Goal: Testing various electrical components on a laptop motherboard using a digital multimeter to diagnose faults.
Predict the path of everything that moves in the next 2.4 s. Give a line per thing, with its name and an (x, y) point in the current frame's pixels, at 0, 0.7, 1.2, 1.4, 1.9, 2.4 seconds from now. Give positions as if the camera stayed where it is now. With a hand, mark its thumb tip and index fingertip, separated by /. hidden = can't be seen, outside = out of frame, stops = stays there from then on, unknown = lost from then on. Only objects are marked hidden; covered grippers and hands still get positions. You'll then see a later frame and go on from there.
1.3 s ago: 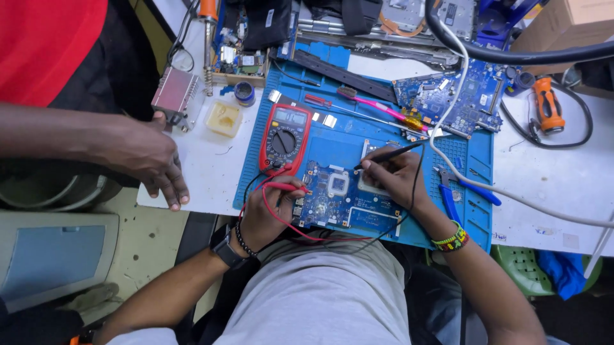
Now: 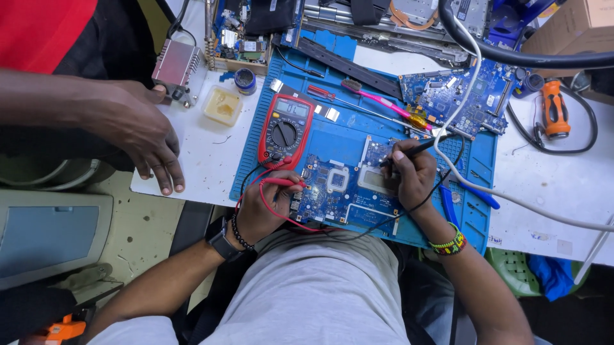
black multimeter probe: (417, 149) (448, 155) (450, 153) (447, 156) stops
right hand: (399, 151)/(390, 157) (413, 147)/(419, 145) (419, 150)/(420, 150) (415, 153)/(416, 155) (412, 153)/(411, 156) (412, 155)/(412, 158)

